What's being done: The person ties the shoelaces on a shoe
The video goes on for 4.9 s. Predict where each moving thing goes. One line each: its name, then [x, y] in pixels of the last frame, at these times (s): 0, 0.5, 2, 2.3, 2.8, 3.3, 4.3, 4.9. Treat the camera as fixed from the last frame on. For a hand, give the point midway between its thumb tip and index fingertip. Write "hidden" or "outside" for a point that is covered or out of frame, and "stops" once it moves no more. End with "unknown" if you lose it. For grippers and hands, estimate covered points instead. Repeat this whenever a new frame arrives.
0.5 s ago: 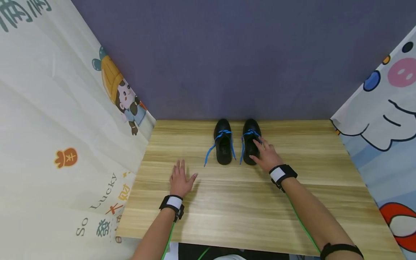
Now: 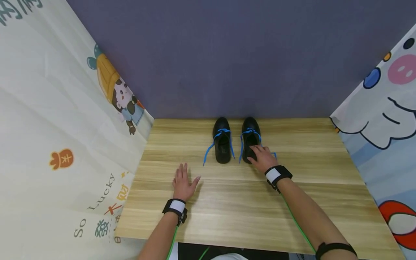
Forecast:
black leather shoe: [251, 140] [250, 141] [251, 162] [250, 167] [249, 173] [249, 174] [244, 186] [245, 189]
blue shoelace: [251, 131] [251, 131] [250, 153] [249, 159] [249, 164] [249, 165] [242, 176] [242, 180]
left hand: [194, 171] [196, 168] [219, 166] [230, 167] [246, 170] [246, 174] [240, 180] [237, 180]
right hand: [252, 152] [252, 156] [254, 184] [253, 191] [255, 185] [258, 173] [251, 182] [253, 181]

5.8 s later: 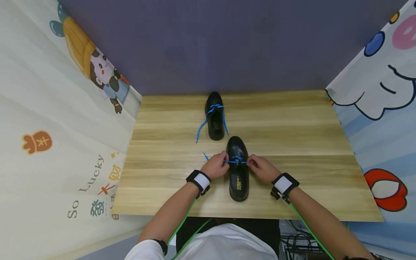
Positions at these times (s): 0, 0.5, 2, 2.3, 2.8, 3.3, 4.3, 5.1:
left hand: [230, 163] [229, 166] [226, 165] [227, 166] [226, 158] [228, 154] [234, 147] [239, 144]
right hand: [249, 165] [253, 167] [258, 166] [260, 167] [265, 161] [265, 155] [257, 146] [242, 152]

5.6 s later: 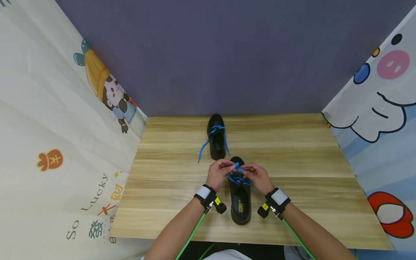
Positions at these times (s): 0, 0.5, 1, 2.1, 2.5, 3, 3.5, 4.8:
left hand: [237, 166] [238, 172] [242, 173] [239, 174] [239, 175] [238, 174] [238, 176] [231, 176]
right hand: [245, 170] [242, 170] [245, 171] [246, 177] [245, 180] [248, 182] [252, 181] [263, 181]

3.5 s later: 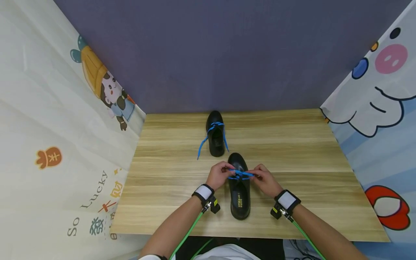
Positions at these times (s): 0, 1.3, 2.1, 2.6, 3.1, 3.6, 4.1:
left hand: [237, 172] [230, 173] [218, 176] [212, 178] [207, 178] [206, 179] [204, 180]
right hand: [251, 176] [262, 177] [281, 181] [284, 183] [290, 184] stops

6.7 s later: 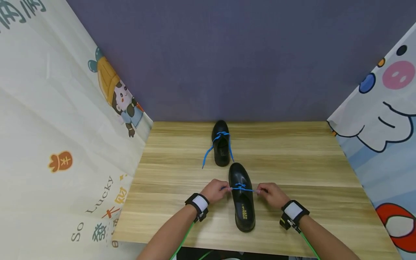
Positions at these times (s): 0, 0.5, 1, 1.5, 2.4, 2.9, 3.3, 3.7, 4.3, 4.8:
left hand: [231, 192] [230, 192] [232, 195] [231, 192] [229, 195] [232, 185] [235, 181] [240, 181] stops
right hand: [259, 195] [261, 195] [259, 195] [264, 198] [262, 202] [259, 192] [252, 181] [248, 179] stops

